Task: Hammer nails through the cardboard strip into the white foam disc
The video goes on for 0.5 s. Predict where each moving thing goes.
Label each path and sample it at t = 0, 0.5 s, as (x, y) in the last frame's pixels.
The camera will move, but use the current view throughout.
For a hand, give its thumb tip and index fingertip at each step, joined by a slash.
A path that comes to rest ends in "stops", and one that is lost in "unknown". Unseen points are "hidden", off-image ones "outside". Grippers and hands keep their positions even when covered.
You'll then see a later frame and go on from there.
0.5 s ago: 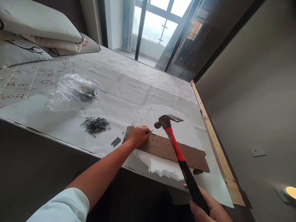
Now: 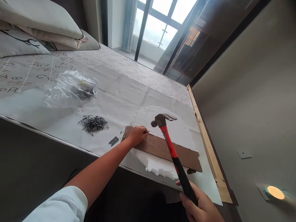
claw hammer with red and black handle: (174, 154) (168, 158)
right hand: (178, 190)/(175, 188) (172, 192)/(171, 193)

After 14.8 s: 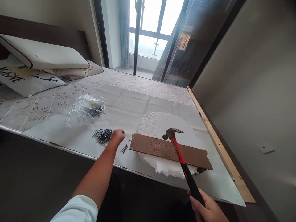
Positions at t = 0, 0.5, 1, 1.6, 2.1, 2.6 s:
claw hammer with red and black handle: (182, 161) (189, 162) (196, 162) (199, 160) (194, 159) (198, 153)
small dark nail: hidden hidden (137, 128) (166, 135) (167, 137) (167, 138)
left hand: (124, 135)/(125, 135) (128, 146)/(127, 145) (137, 126)/(138, 125) (168, 135)/(168, 135) (168, 137)/(169, 138) (168, 137)/(169, 138)

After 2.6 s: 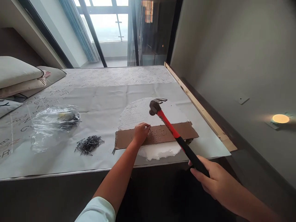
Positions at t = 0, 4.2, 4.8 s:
claw hammer with red and black handle: (176, 135) (177, 137) (170, 145)
right hand: (189, 169)/(185, 170) (185, 168)/(188, 171) (181, 173)/(186, 177)

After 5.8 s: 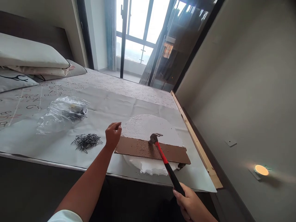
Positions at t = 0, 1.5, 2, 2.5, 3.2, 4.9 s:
claw hammer with red and black handle: (166, 162) hidden hidden (181, 162) (179, 155) hidden
small dark nail: hidden (114, 131) (155, 140) (156, 140) (155, 141) hidden
left hand: (120, 126)/(122, 124) (115, 132)/(116, 129) (155, 139)/(157, 140) (156, 140)/(157, 140) (155, 141)/(156, 142) (117, 126)/(118, 123)

